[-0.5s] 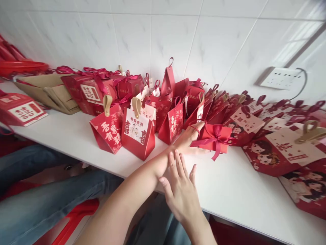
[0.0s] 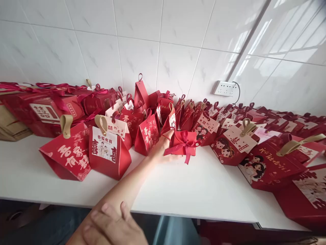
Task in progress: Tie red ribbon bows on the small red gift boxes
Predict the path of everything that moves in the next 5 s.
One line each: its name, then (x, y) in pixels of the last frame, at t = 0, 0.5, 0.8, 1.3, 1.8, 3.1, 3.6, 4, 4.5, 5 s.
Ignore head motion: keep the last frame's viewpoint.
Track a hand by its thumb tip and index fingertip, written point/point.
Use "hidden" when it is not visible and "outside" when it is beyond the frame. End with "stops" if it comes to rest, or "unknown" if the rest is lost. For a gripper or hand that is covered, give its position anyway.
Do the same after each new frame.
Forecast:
small red gift box with ribbon bow and gold emblem: (184, 144) (182, 142) (184, 140) (187, 139) (182, 142) (183, 143) (183, 152) (187, 155) (185, 154) (183, 153)
left hand: (181, 156)/(175, 129) (180, 155)/(173, 127) (181, 153)/(173, 126) (159, 135)/(163, 135) (170, 135)/(166, 125) (175, 137)/(173, 137) (175, 135)/(172, 135) (180, 138)/(173, 145) (175, 138)/(169, 145) (173, 138)/(166, 144)
right hand: outside/(83, 230) (187, 142)/(190, 129) (186, 153)/(194, 128) (187, 151)/(196, 126) (184, 154)/(192, 129) (195, 139)/(197, 144) (195, 137)/(196, 143) (195, 137)/(196, 143) (196, 139)/(193, 140) (196, 142)/(193, 141)

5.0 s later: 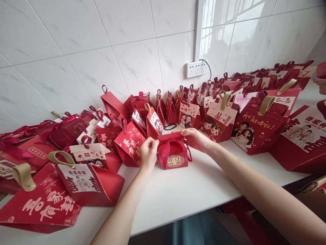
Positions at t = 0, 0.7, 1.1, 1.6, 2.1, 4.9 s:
left hand: (157, 140)/(153, 149) (157, 141)/(151, 149) (158, 141)/(151, 149) (158, 142)/(150, 149) (158, 143)/(152, 150) (157, 139)/(157, 142)
right hand: (180, 135)/(177, 136) (181, 138)/(183, 139) (182, 139)/(186, 140) (182, 139)/(185, 140) (180, 139)/(185, 141) (182, 136)/(187, 137)

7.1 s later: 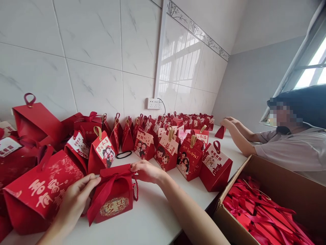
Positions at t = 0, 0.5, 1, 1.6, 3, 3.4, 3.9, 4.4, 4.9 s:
small red gift box with ribbon bow and gold emblem: (115, 193) (116, 195) (115, 195) (116, 194) (119, 181) (118, 181) (114, 183) (119, 175) (119, 179)
left hand: (101, 178)/(100, 181) (101, 179)/(87, 193) (100, 180)/(86, 193) (101, 179)/(87, 193) (100, 182)/(88, 196) (99, 181)/(88, 196) (96, 176)/(89, 189) (100, 178)/(96, 185) (100, 180)/(99, 185)
right hand: (132, 171)/(138, 172) (131, 174)/(139, 173) (131, 174)/(139, 174) (131, 174)/(139, 174) (136, 174)/(144, 172) (134, 172)/(140, 173) (130, 168)/(136, 172) (132, 169)/(139, 173) (131, 166)/(128, 170)

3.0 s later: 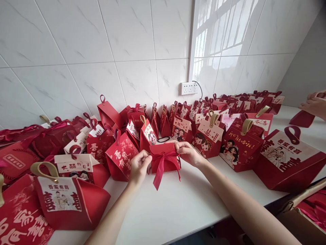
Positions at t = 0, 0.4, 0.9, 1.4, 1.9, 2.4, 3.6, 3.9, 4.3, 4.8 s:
left hand: (151, 156)/(144, 165) (150, 155)/(144, 165) (147, 151)/(144, 160) (149, 154)/(147, 158) stops
right hand: (178, 154)/(184, 154) (175, 152)/(181, 154) (172, 149)/(177, 153) (173, 150)/(179, 153) (172, 147)/(169, 150) (171, 150)/(176, 156) (172, 149)/(177, 154) stops

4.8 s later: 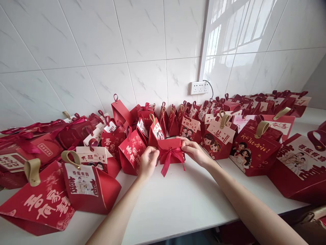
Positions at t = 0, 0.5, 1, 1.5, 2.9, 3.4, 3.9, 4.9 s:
left hand: (158, 151)/(157, 156) (158, 151)/(157, 156) (158, 151)/(157, 156) (158, 151)/(157, 156) (157, 150)/(157, 155) (155, 148)/(155, 151) (159, 149)/(157, 151) (176, 168)/(175, 168)
right hand: (180, 148)/(186, 153) (181, 148)/(186, 152) (181, 148)/(186, 152) (181, 148)/(186, 152) (181, 148)/(188, 153) (183, 142)/(181, 144) (173, 163)/(174, 136) (171, 173)/(178, 135)

